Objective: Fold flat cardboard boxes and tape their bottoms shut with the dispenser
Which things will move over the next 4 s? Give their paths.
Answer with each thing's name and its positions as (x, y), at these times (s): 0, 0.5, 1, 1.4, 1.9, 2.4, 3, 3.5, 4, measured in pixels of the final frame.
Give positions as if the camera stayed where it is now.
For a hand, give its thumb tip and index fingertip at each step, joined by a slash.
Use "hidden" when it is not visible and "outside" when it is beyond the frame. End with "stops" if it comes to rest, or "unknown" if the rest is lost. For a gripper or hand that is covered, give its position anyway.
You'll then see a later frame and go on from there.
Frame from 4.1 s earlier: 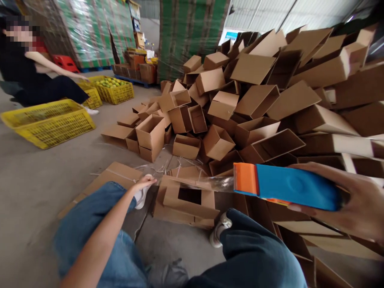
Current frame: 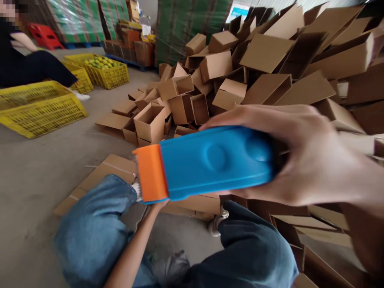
blue and orange tape dispenser: (204, 162) (242, 195) (251, 204) (255, 207) (238, 204) (229, 205) (231, 206) (212, 180) (213, 183)

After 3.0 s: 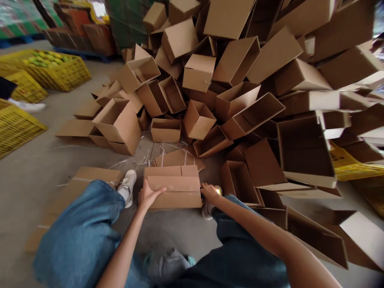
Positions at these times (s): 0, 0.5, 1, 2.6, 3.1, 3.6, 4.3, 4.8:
blue and orange tape dispenser: (215, 191) (193, 170) stops
left hand: (164, 188)/(149, 176) (163, 190)/(144, 180) (164, 192)/(150, 186) (153, 181)/(154, 183) (147, 180)/(151, 182) (153, 179)/(153, 181) (163, 187)/(153, 181) (163, 187)/(153, 181)
right hand: (205, 201)/(201, 192) (198, 178)/(193, 174) (182, 191)/(193, 180) (198, 187)/(195, 183) (200, 186)/(197, 182) (197, 181)/(194, 181) (183, 189)/(196, 179) (184, 189)/(195, 179)

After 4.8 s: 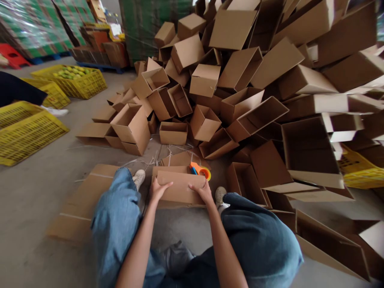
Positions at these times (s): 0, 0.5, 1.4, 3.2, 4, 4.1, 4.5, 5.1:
left hand: (171, 183)/(162, 178) (160, 176)/(163, 178) (157, 177)/(161, 180) (169, 183)/(164, 178) (179, 186)/(155, 174) (179, 186)/(155, 174) (180, 186)/(156, 174) (189, 182)/(166, 170)
right hand: (191, 185)/(201, 177) (191, 185)/(200, 178) (191, 185)/(200, 178) (197, 184)/(202, 180) (189, 184)/(205, 180) (192, 184)/(205, 180) (201, 185)/(205, 181) (193, 183)/(206, 180)

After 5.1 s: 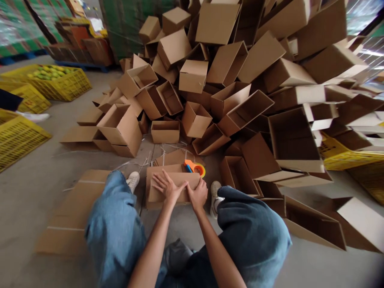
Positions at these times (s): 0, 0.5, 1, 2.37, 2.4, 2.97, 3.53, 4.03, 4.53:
left hand: (184, 181)/(159, 171) (177, 179)/(156, 171) (169, 180)/(152, 181) (162, 185)/(158, 177) (162, 185)/(158, 177) (165, 181)/(161, 177) (164, 182)/(161, 176) (164, 182)/(161, 177) (162, 179)/(160, 177)
right hand: (187, 181)/(200, 177) (192, 180)/(199, 177) (182, 185)/(199, 175) (193, 180)/(195, 187) (193, 180)/(195, 188) (195, 180)/(198, 190) (195, 179)/(195, 183) (189, 183)/(192, 178) (190, 182)/(193, 178)

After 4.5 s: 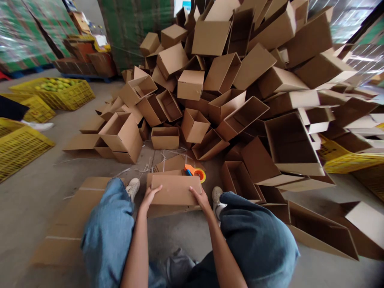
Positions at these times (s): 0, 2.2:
left hand: (162, 185)/(161, 183) (151, 179)/(156, 179)
right hand: (190, 187)/(193, 183) (197, 184)/(195, 184)

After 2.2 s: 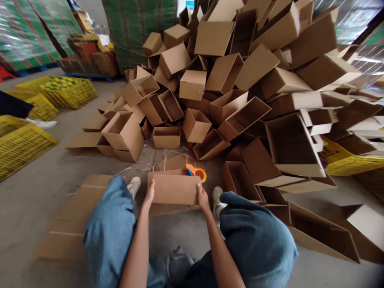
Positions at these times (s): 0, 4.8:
left hand: (153, 177)/(157, 177) (146, 179)/(151, 185)

